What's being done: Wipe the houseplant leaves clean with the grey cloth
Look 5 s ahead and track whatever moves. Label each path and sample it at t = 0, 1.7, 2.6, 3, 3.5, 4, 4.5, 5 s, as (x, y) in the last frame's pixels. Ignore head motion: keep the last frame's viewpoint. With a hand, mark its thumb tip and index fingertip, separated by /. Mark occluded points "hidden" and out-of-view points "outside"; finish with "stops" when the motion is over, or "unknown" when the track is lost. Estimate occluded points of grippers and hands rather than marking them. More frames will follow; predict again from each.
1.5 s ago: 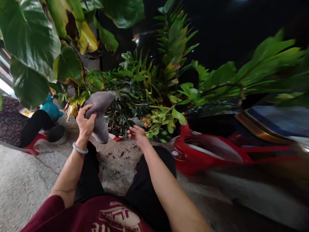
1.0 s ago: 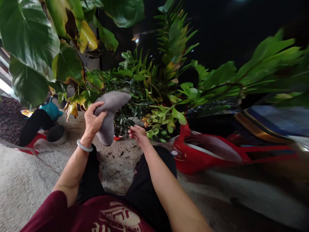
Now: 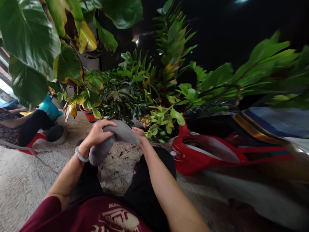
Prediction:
grey cloth: (112, 135) (118, 124) (118, 131) (117, 113) (98, 111) (99, 114) (103, 121) (112, 128)
left hand: (110, 130)/(114, 124) (117, 121)/(123, 116) (116, 128)/(121, 124) (112, 116)/(116, 111) (94, 112)/(94, 106) (94, 112)/(93, 108) (97, 119)/(100, 113) (108, 124)/(112, 119)

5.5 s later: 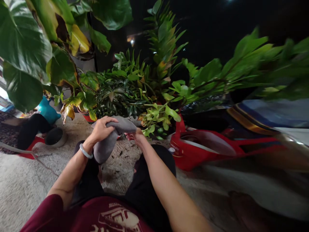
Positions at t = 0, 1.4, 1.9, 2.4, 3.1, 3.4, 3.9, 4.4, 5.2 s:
grey cloth: (113, 133) (98, 130) (103, 117) (112, 104) (118, 126) (123, 106) (113, 109) (107, 118) (103, 130)
left hand: (111, 126)/(118, 121) (95, 124)/(97, 120) (99, 118)/(100, 112) (106, 109)/(110, 103) (117, 124)/(123, 121) (119, 110)/(125, 104) (109, 110)/(114, 104) (106, 115)/(112, 110) (101, 128)/(105, 123)

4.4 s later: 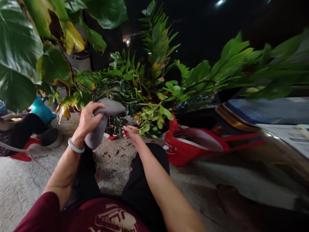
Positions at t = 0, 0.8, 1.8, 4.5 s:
grey cloth: (103, 118) (100, 130) (100, 114) (97, 120)
left hand: (102, 115)/(107, 110) (97, 128)/(101, 122) (95, 119)/(98, 114) unknown
right hand: (122, 127)/(123, 129) (122, 124)/(122, 128) (122, 125)/(123, 129) (94, 118)/(99, 109)

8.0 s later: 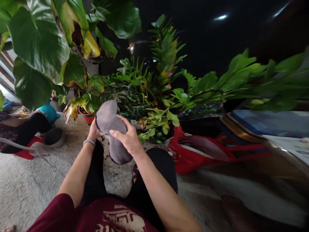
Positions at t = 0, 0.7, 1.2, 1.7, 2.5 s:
grey cloth: (113, 129) (117, 119) (134, 113) (134, 110) (119, 142)
right hand: (109, 132)/(113, 118) (115, 120)/(121, 110) (132, 115)/(139, 108) (132, 114)/(140, 107) (120, 132)/(122, 129)

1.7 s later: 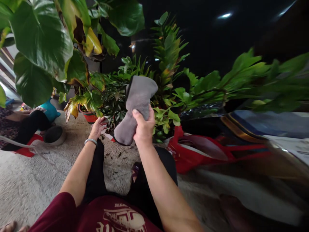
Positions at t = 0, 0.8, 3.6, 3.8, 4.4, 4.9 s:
grey cloth: (136, 109) (120, 140) (113, 145) (123, 112) (115, 111) (135, 112)
right hand: (133, 113)/(142, 106) (121, 130)/(123, 127) (109, 143)/(111, 132) (119, 117)/(124, 108) (113, 115)/(118, 105) (133, 114)/(140, 106)

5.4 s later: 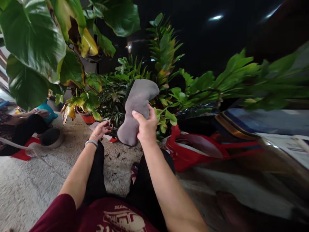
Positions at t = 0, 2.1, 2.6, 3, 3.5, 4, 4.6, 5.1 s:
grey cloth: (137, 111) (123, 116) (134, 112) (123, 132) (119, 156) (106, 131) (91, 109) (90, 108)
left hand: (107, 123)/(109, 122) (106, 124)/(104, 124) (106, 124)/(105, 125) (106, 124)/(105, 125) (104, 124)/(104, 124) (110, 139)/(106, 132) (94, 110)/(89, 106) (93, 109)/(87, 104)
right hand: (133, 112)/(142, 104) (123, 113)/(129, 106) (129, 115)/(139, 108) (125, 125)/(130, 118) (117, 145)/(121, 137) (106, 145)/(102, 130) (119, 120)/(118, 122) (122, 124)/(124, 126)

